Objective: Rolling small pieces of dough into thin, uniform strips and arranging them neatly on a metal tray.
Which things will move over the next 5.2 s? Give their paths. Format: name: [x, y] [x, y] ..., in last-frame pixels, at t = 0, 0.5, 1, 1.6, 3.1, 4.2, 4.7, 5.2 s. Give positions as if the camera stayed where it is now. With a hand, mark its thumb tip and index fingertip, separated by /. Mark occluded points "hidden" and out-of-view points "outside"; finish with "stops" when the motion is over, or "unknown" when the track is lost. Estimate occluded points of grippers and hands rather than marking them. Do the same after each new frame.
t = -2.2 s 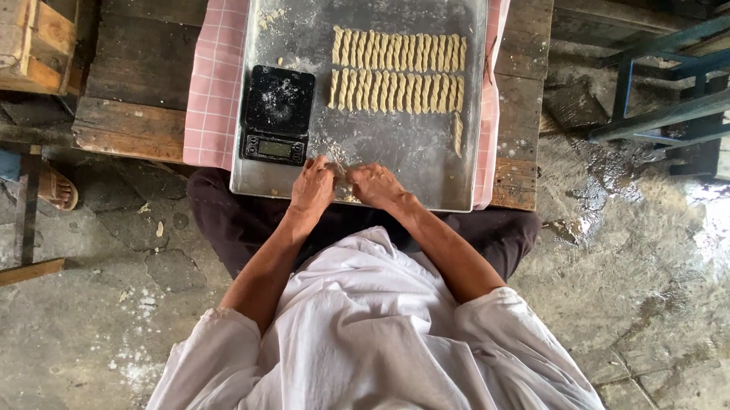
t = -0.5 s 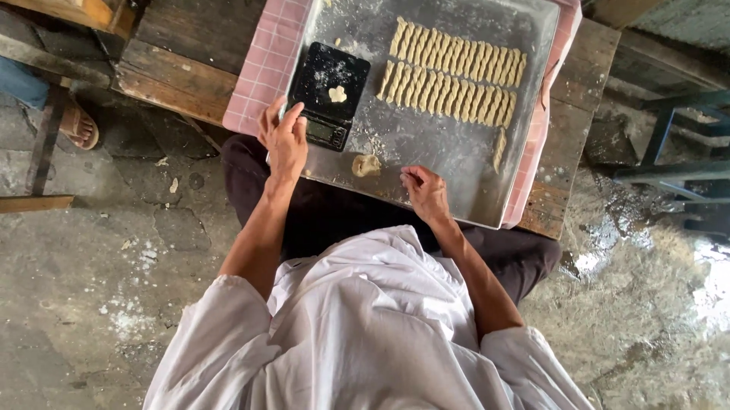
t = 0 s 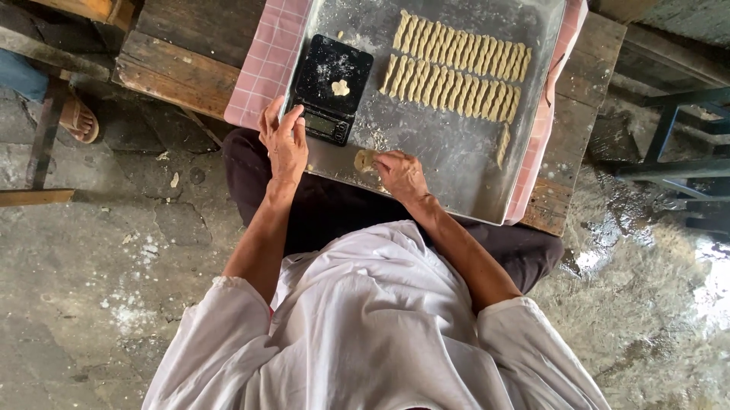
small dough piece: [340, 88] [340, 88] [340, 88] [341, 82] [438, 189] [434, 201] [445, 206] [447, 198]
left hand: [301, 121]/[304, 108] [365, 156]/[367, 149] [369, 139]/[374, 135] [337, 87]/[334, 89] [431, 183]/[432, 187] [421, 180]/[415, 191] [438, 200]/[436, 205] [447, 200]/[450, 188]
right hand: [374, 161]/[371, 159] [392, 162]/[385, 160] [377, 133]/[383, 131] [430, 171]/[430, 170] [436, 183]/[437, 180] [426, 197]/[432, 187] [442, 196]/[440, 199] [443, 205]/[447, 194]

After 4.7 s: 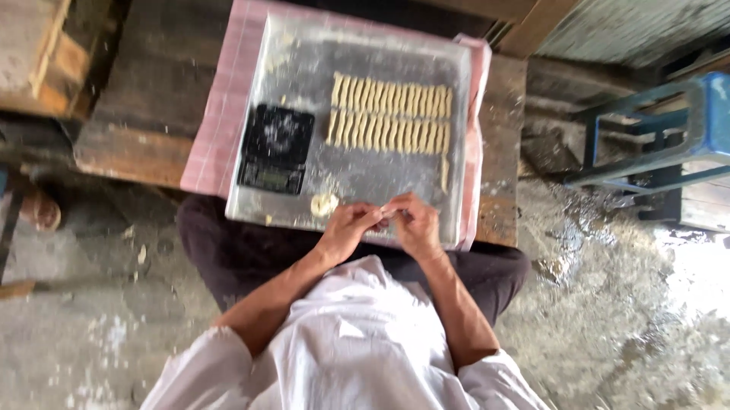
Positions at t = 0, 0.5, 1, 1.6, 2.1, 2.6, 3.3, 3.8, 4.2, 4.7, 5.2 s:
small dough piece: [384, 212] [388, 207] [382, 200] [381, 198] [377, 204] [375, 195] [385, 203] [378, 201] [384, 199] [383, 199] [382, 205]
left hand: [384, 212]/[384, 218] [392, 211]/[394, 201] [380, 201]/[385, 195] [378, 193]/[383, 189] [376, 199]/[373, 201] [372, 193]/[373, 184] [382, 200]/[384, 208] [375, 196]/[379, 200] [383, 200]/[388, 210] [378, 191]/[380, 199] [382, 196]/[385, 214]
right hand: [386, 208]/[384, 211] [391, 219]/[393, 208] [389, 199]/[386, 192] [388, 197]/[386, 198] [377, 209]/[378, 195] [376, 203]/[378, 192] [389, 197]/[386, 196] [381, 202]/[380, 201] [384, 200]/[386, 195] [378, 204]/[380, 202] [380, 205]/[390, 201]

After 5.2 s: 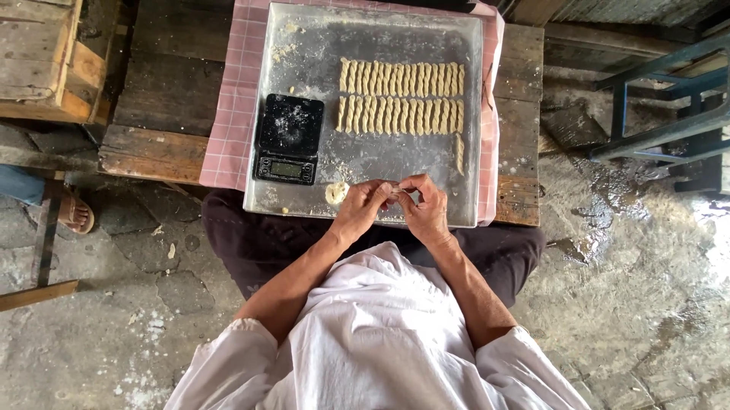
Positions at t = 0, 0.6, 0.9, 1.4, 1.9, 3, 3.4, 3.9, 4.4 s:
left hand: [392, 182]/[398, 199] [389, 180]/[395, 183] [394, 183]/[396, 179] [390, 184]/[396, 179] [389, 186]/[390, 184] [393, 189]/[396, 176] [390, 182]/[395, 173] [391, 186]/[391, 188] [390, 186]/[392, 175]
right hand: [392, 190]/[401, 186] [394, 187]/[400, 179] [405, 180]/[404, 178] [396, 186]/[404, 176] [396, 191]/[398, 189] [399, 183]/[402, 178] [395, 184]/[395, 179] [402, 182]/[409, 170] [398, 185]/[396, 183]

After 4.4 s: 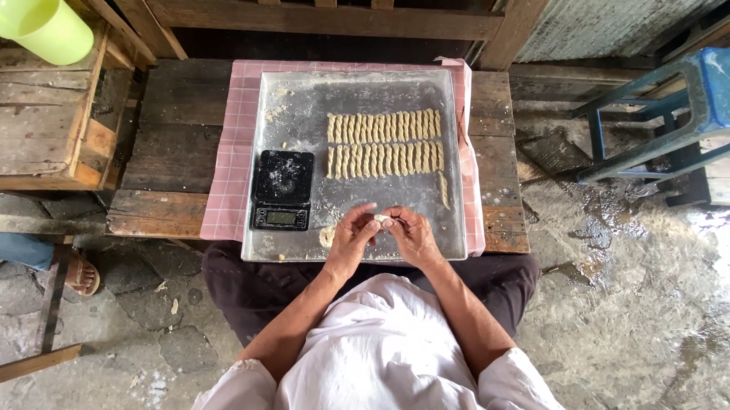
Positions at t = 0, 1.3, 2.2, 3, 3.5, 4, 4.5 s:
left hand: [377, 221]/[379, 211] [383, 222]/[387, 231] [380, 228]/[377, 212] [378, 224]/[383, 226] [383, 226]/[387, 222] [379, 221]/[380, 224] [376, 221]/[373, 206]

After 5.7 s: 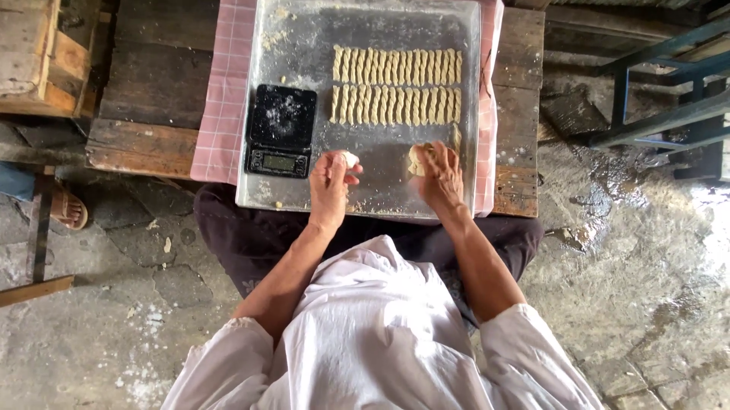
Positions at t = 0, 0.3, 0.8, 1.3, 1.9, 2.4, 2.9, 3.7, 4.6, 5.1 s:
small dough piece: [348, 159] [335, 157] [309, 153] [323, 159] hidden hidden hidden hidden hidden hidden
large dough lump: [421, 161] [418, 164] [354, 173] [349, 172] [340, 178] [335, 188] [341, 181] [334, 178] [341, 176] [345, 172]
left hand: [341, 156]/[352, 156] [329, 156]/[336, 147] [302, 152]/[309, 144] [322, 157]/[331, 155] [325, 172]/[322, 191] [321, 188]/[323, 176] [324, 187]/[323, 179] [332, 180]/[337, 175] [334, 191]/[338, 163] [328, 187]/[329, 169]
right hand: [415, 175]/[415, 147] [426, 171]/[418, 152] [370, 194]/[352, 168] [359, 193]/[352, 165] [350, 171]/[350, 158] [338, 196]/[335, 165] [350, 174]/[335, 159] [356, 172]/[343, 164] [357, 184]/[348, 170] [371, 178]/[361, 164]

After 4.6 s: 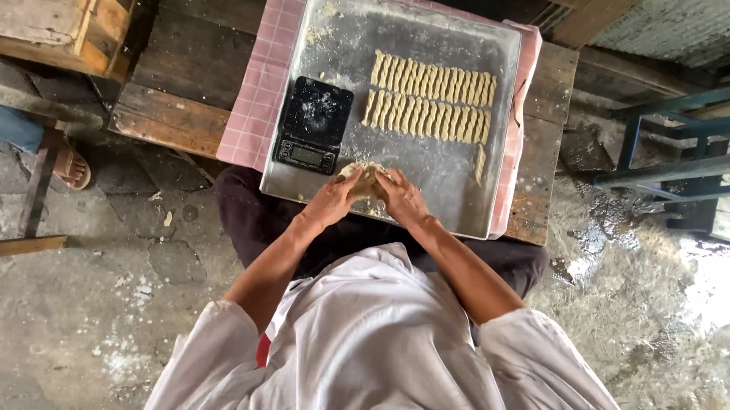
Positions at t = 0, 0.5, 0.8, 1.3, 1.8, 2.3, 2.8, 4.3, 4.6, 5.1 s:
small dough piece: hidden hidden hidden [396, 187] [414, 193] [419, 204] [417, 205] [411, 206] [411, 204] [406, 199]
left hand: [354, 193]/[362, 166] [353, 189]/[355, 170] [380, 178]/[386, 178] [390, 188]/[395, 185] [411, 200]/[411, 199] [420, 208]/[418, 196] [410, 200]/[409, 206] [409, 204]/[408, 202] [405, 199]/[407, 194] [409, 202]/[413, 190]
right hand: [379, 190]/[372, 174] [395, 186]/[387, 171] [377, 188]/[383, 171] [400, 193]/[398, 182] [415, 192]/[419, 187] [425, 200]/[418, 200] [418, 205]/[417, 202] [416, 205]/[416, 199] [408, 205]/[409, 197] [415, 200]/[412, 192]

